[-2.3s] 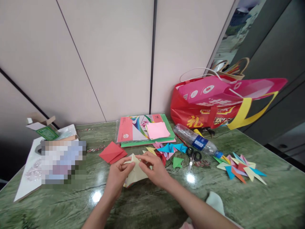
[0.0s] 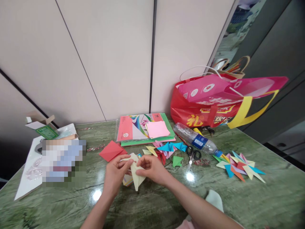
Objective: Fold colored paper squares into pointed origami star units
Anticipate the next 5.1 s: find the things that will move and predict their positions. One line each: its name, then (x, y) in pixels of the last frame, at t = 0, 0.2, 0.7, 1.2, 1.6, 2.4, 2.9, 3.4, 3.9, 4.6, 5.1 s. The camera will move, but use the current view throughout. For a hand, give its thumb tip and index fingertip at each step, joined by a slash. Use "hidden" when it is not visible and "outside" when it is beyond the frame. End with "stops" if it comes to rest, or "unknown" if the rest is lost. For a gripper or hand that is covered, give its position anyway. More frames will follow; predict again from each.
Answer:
pale yellow origami paper: (137, 175) (138, 175) (138, 175) (138, 175) (138, 175) (139, 177) (139, 176) (139, 176) (138, 176) (138, 178) (130, 168)
left hand: (135, 160)/(132, 158) (137, 163)/(135, 163) (136, 162)/(134, 165) (137, 163)/(135, 165) (137, 163)/(136, 165) (135, 160)/(133, 170) (137, 163)/(136, 164) (136, 162)/(135, 167) (138, 165)/(134, 172) (138, 164)/(132, 172) (128, 158)/(126, 163)
right hand: (135, 175)/(138, 168) (135, 175)/(138, 167) (137, 167)/(136, 166) (137, 170)/(137, 166) (137, 175)/(138, 167) (137, 177)/(137, 171) (137, 176)/(138, 169) (137, 175)/(138, 171) (136, 175)/(138, 168) (136, 168)/(140, 171) (140, 167)/(142, 170)

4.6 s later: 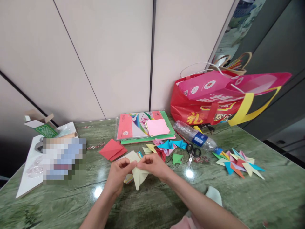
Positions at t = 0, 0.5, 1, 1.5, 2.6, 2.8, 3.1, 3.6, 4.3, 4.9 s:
pale yellow origami paper: (138, 176) (130, 166) (135, 175) (138, 183) (134, 167) (135, 169) stops
left hand: (138, 162)/(132, 169) (128, 156)/(125, 161) (139, 164)/(132, 152) (144, 171)/(139, 155) (135, 159)/(133, 155) (137, 160)/(137, 155) (138, 162)/(138, 156) (136, 161)/(137, 157) (136, 161)/(138, 156) (139, 162)/(140, 156)
right hand: (136, 165)/(140, 168) (139, 164)/(141, 167) (138, 160)/(139, 163) (137, 166)/(139, 169) (135, 171)/(137, 161) (137, 161)/(136, 158) (137, 163)/(136, 160) (139, 161)/(138, 161) (139, 165)/(141, 159) (138, 163)/(139, 163)

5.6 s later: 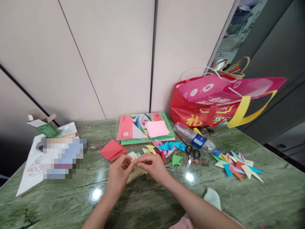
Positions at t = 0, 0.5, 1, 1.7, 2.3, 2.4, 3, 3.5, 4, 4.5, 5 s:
pale yellow origami paper: (135, 168) (135, 168) (135, 168) (135, 174) (137, 174) (138, 175) (139, 178) (139, 180) (139, 179) (135, 174) (132, 169)
left hand: (137, 161)/(133, 162) (136, 162)/(135, 163) (135, 161)/(135, 164) (138, 161)/(137, 167) (141, 165)/(140, 169) (142, 167)/(141, 171) (145, 171)/(143, 176) (146, 171)/(140, 178) (145, 168)/(141, 174) (140, 163)/(136, 168) (136, 160)/(134, 162)
right hand: (137, 165)/(135, 164) (137, 165)/(135, 164) (138, 164)/(138, 165) (138, 170)/(135, 161) (138, 168)/(135, 156) (139, 164)/(136, 159) (142, 162)/(139, 161) (138, 165)/(141, 167) (136, 168)/(140, 167) (137, 165)/(139, 164) (137, 165)/(135, 164)

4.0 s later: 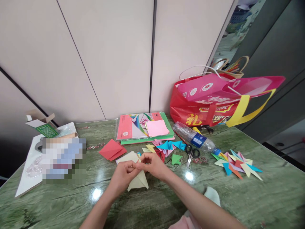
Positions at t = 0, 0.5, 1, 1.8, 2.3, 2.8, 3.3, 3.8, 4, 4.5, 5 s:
pale yellow origami paper: (139, 178) (135, 173) (132, 169) (134, 166) (134, 169) (135, 164) (137, 157) (135, 157) (136, 158) (139, 159) (138, 159)
left hand: (145, 167)/(141, 174) (139, 162)/(136, 167) (136, 159)/(133, 162) (137, 162)/(136, 157) (140, 164)/(137, 163) (142, 166)/(140, 164) (140, 165)/(136, 157) (139, 161)/(134, 156) (140, 163)/(136, 157) (142, 165)/(139, 163) (143, 164)/(143, 166)
right hand: (135, 167)/(140, 166) (137, 164)/(139, 164) (137, 164)/(135, 164) (138, 165)/(136, 162) (139, 167)/(138, 164) (138, 168)/(142, 162) (141, 159)/(145, 157) (139, 159)/(143, 157) (139, 161)/(143, 159) (137, 161)/(140, 161) (140, 156)/(140, 159)

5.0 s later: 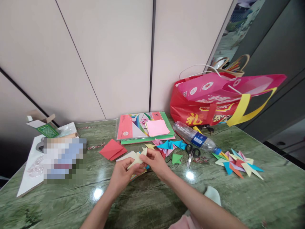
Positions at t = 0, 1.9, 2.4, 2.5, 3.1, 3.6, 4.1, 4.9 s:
pale yellow origami paper: (138, 159) (141, 154) (141, 155) (142, 155) (137, 160) (136, 168) (136, 169) (135, 163)
right hand: (140, 156)/(140, 158) (141, 153)/(143, 154) (141, 154)/(143, 155) (141, 154)/(143, 155) (137, 162)/(138, 158) (135, 168)/(138, 163) (136, 163)/(140, 165) (139, 172)/(133, 160)

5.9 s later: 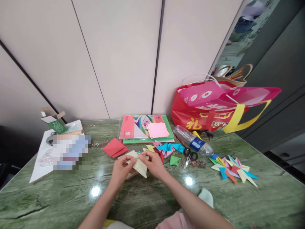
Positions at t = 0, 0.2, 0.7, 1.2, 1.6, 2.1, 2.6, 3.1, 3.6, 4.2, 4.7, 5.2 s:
pale yellow origami paper: (140, 167) (138, 162) (138, 161) (136, 161) (135, 160) (136, 159) (137, 159) (136, 157) (137, 155) (139, 158) (138, 157) (137, 155)
left hand: (138, 160)/(135, 161) (136, 158)/(134, 160) (137, 158)/(135, 160) (135, 157)/(135, 159) (134, 156)/(136, 154) (135, 157)/(138, 154) (137, 160)/(138, 155) (137, 159)/(135, 156) (135, 159)/(135, 155) (134, 158)/(135, 154) (133, 158)/(134, 156) (135, 159)/(134, 157)
right hand: (140, 157)/(138, 157) (139, 160)/(140, 154) (140, 159)/(142, 156) (135, 167)/(134, 161) (138, 161)/(137, 159) (139, 158)/(139, 155) (140, 158)/(140, 157) (141, 157)/(136, 158) (139, 160)/(138, 153) (138, 162)/(139, 156) (140, 159)/(138, 154) (140, 161)/(138, 156)

